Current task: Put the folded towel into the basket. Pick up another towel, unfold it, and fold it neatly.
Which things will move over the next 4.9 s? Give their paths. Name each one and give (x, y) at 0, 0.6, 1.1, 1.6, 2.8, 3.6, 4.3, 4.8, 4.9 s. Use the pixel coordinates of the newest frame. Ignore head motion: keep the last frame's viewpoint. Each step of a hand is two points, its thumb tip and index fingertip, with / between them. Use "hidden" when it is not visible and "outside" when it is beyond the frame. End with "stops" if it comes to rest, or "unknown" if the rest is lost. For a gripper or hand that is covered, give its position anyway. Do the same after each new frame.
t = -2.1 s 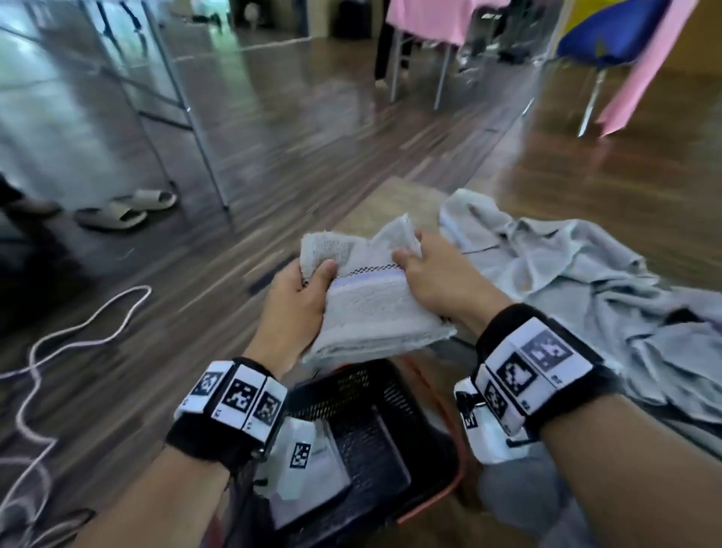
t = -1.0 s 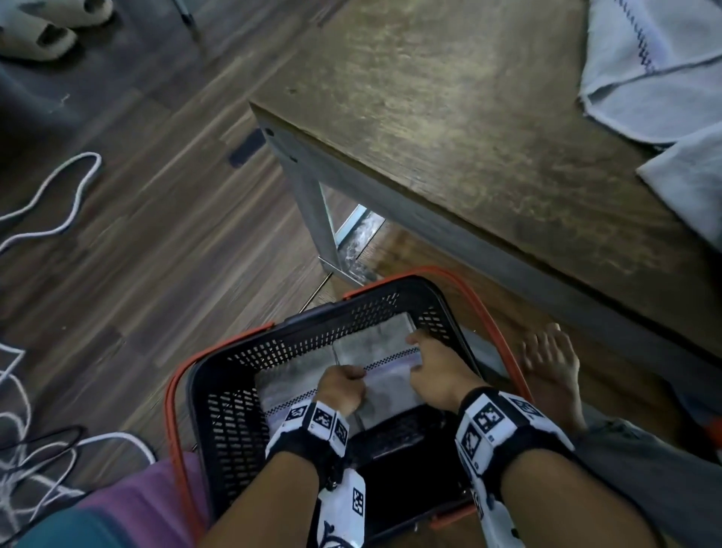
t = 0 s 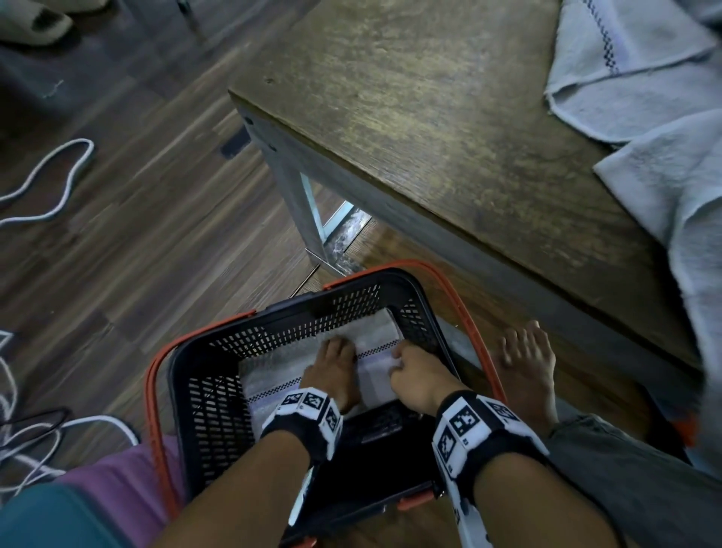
grey towel with checkered stripe: (368, 359) (375, 427) hidden hidden hidden hidden hidden hidden hidden
left hand: (356, 379)/(353, 340) (358, 279)/(364, 294) unknown
right hand: (392, 367)/(397, 346) (381, 257)/(376, 278) unknown

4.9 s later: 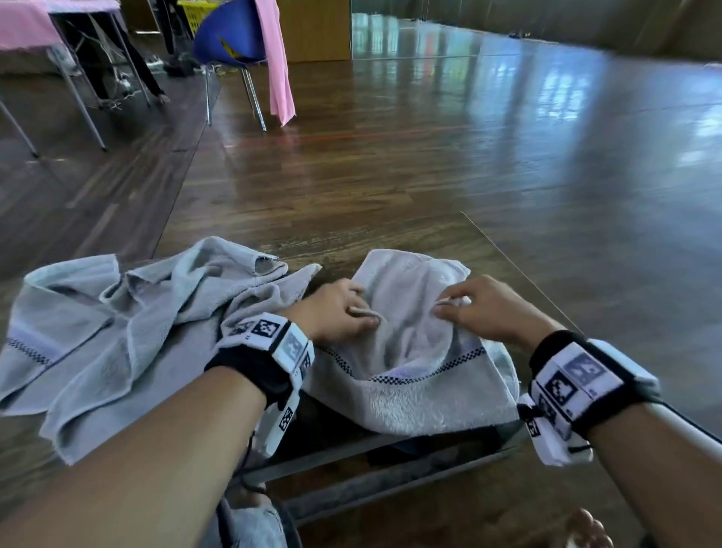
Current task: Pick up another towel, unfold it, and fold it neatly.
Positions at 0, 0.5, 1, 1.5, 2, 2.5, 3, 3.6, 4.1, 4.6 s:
grey towel with checkered stripe: (408, 348) (411, 327) (380, 200) (385, 216) (404, 246) (444, 334) (427, 337) (420, 339) (410, 327) (413, 338)
left hand: (376, 322)/(368, 332) (384, 290)/(362, 303) (298, 193)/(292, 221) (318, 227)/(311, 252) (331, 266)/(299, 293) (353, 319)/(309, 339) (341, 311)/(318, 335) (337, 287)/(311, 304) (342, 301)/(317, 319) (325, 265)/(306, 287)
right hand: (431, 310)/(430, 310) (420, 262)/(430, 268) (462, 161)/(451, 161) (459, 201)/(455, 206) (517, 246)/(506, 252) (555, 341)/(541, 355) (506, 302)/(511, 318) (511, 291)/(520, 308) (481, 303)/(490, 319) (484, 254)/(492, 268)

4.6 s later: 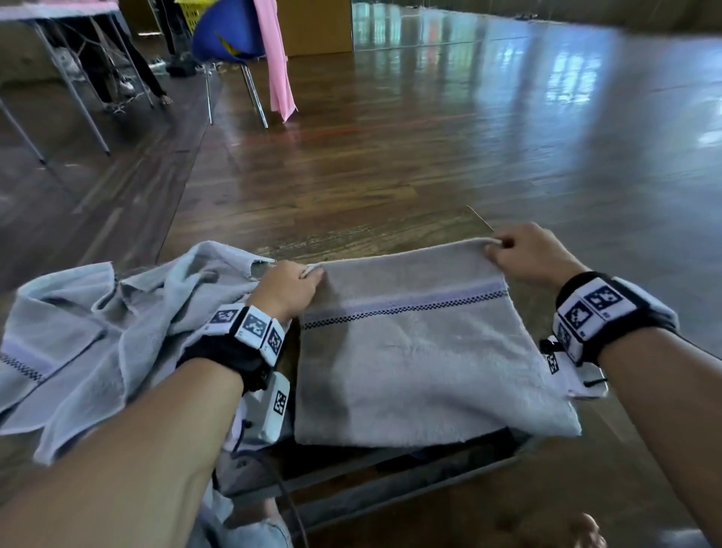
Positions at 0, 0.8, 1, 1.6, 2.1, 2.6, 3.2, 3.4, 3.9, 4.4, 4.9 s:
grey towel with checkered stripe: (415, 345) (417, 354) (414, 353) (438, 368) (434, 361) (434, 364) (432, 366) (432, 366) (430, 365) (429, 352) (427, 356)
left hand: (321, 268)/(301, 292) (316, 290)/(314, 298) (373, 269)/(370, 242) (457, 297)/(442, 288) (436, 259)/(427, 265) (430, 257)/(426, 257) (434, 261)/(432, 260) (438, 263)/(425, 265) (421, 296)/(396, 308) (352, 281)/(330, 295) (318, 279)/(323, 280)
right hand: (491, 251)/(500, 266) (460, 258)/(469, 267) (449, 265)/(450, 260) (453, 285)/(440, 263) (452, 259)/(456, 249) (442, 259)/(438, 258) (431, 262)/(432, 268) (433, 261)/(436, 267) (448, 253)/(446, 264) (534, 242)/(533, 257) (531, 254)/(529, 267)

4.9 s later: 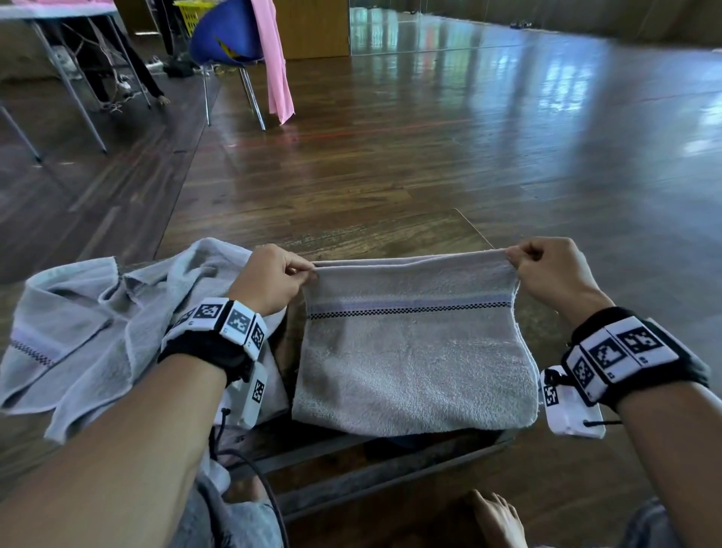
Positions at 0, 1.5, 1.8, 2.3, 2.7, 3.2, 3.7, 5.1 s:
grey towel with checkered stripe: (413, 345) (417, 328) (418, 317) (415, 314) (415, 219) (416, 281) (415, 279) (415, 339)
left hand: (313, 273)/(318, 274) (316, 324)/(315, 331) (329, 282)/(320, 291) (333, 280)/(329, 288) (317, 211)/(315, 205) (327, 291)/(311, 303) (314, 282)/(300, 291) (404, 342)/(396, 301)
right hand: (508, 252)/(506, 264) (514, 306)/(513, 325) (502, 274)/(512, 286) (486, 277)/(493, 283) (515, 197)/(520, 187) (510, 296)/(518, 310) (511, 278)/(529, 297) (399, 334)/(394, 310)

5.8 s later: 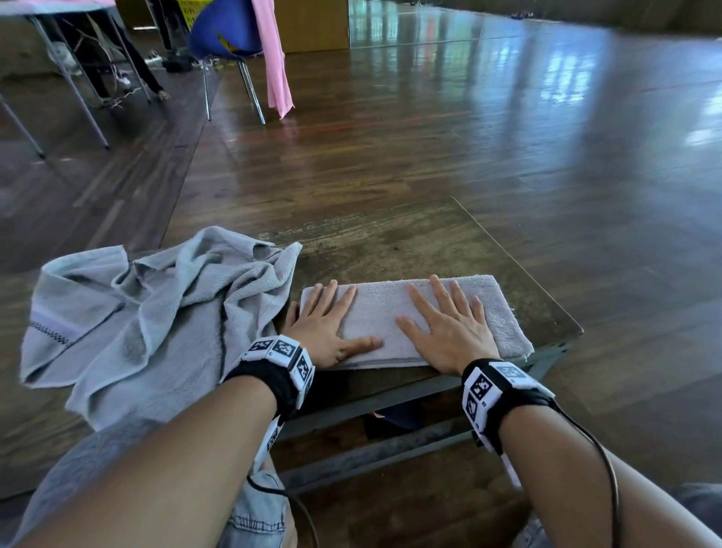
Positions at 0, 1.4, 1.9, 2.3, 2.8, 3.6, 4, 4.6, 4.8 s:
grey towel with checkered stripe: (406, 320) (404, 304) (408, 297) (415, 322) (405, 337) (403, 331) (383, 325) stops
left hand: (382, 340)/(354, 286) (382, 323)/(339, 310) (343, 337)/(368, 328) (371, 304)/(368, 323) (372, 297)/(354, 315) (366, 275)/(359, 281) (413, 324)/(408, 291) (389, 314)/(366, 286) (380, 307)/(361, 281)
right hand: (400, 316)/(411, 282) (433, 351)/(418, 314) (439, 347)/(420, 331) (452, 290)/(454, 315) (440, 303)/(453, 313) (447, 301)/(450, 319) (445, 292)/(448, 304) (394, 317)/(405, 286) (393, 319)/(406, 287)

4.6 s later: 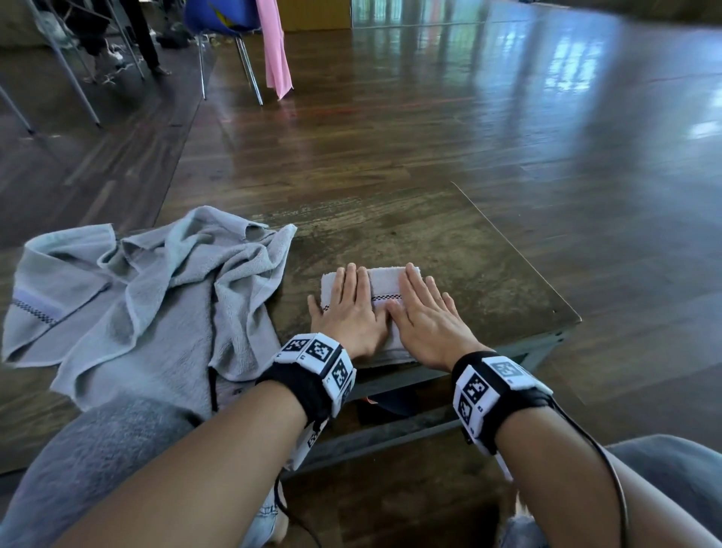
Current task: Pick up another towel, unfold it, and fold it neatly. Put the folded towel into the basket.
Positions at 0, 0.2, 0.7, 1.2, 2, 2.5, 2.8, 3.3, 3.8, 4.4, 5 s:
grey towel with checkered stripe: (378, 314) (378, 314) (378, 314) (378, 314) (376, 320) (317, 262) (61, 202) outside outside outside outside
left hand: (386, 299)/(362, 270) (376, 292)/(358, 265) (371, 297)/(349, 269) (347, 296)/(318, 272) (351, 295)/(319, 296) (311, 215)/(304, 235) outside outside outside outside outside
right hand: (391, 302)/(403, 271) (389, 304)/(404, 272) (395, 302)/(411, 272) (409, 303)/(429, 279) (417, 310)/(438, 289) (347, 232)/(381, 240) (105, 177)/(186, 132) outside outside outside outside

